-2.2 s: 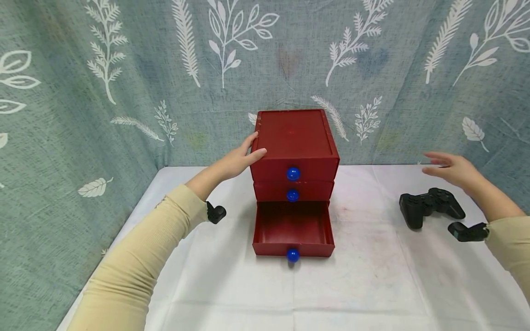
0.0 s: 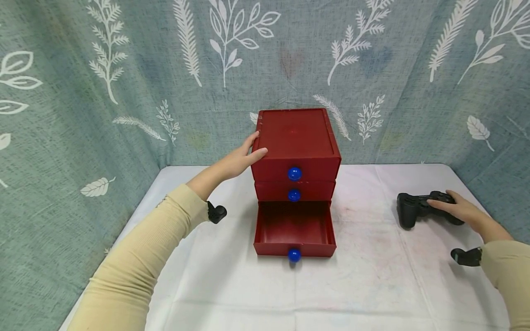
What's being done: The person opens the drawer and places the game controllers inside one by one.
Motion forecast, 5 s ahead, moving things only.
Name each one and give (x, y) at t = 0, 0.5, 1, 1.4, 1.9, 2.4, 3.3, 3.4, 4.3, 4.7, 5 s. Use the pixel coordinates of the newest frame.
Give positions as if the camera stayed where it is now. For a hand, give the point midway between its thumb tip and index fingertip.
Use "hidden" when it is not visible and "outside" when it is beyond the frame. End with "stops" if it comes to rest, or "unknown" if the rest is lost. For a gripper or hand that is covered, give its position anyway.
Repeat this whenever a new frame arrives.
black game controller: hidden (422, 208) (415, 212) (413, 211) (414, 206) (418, 194) (413, 193) (410, 194) (367, 200) (346, 207) (333, 209)

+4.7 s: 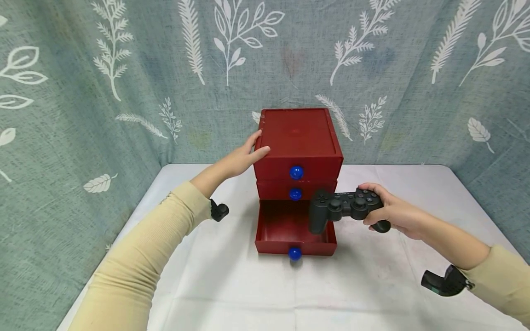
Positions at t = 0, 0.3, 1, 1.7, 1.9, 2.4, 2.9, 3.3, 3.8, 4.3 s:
black game controller: (348, 206) (336, 208) (315, 216) (304, 218) (302, 218) (300, 219) (295, 222) stops
right hand: (350, 204) (339, 206) (318, 212) (309, 215) (307, 215) (302, 216) (297, 218) (297, 222) stops

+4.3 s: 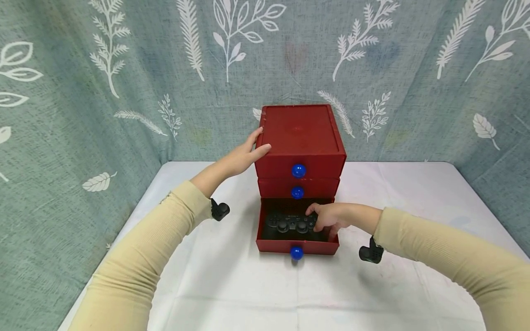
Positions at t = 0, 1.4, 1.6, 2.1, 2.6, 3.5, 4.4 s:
red drawer with blue knob: (297, 246) (297, 246) (297, 246) (297, 246) (297, 246) (300, 240) (298, 220)
right hand: (300, 223) (305, 232) (300, 240) (292, 256) (286, 258) (286, 244) (285, 224)

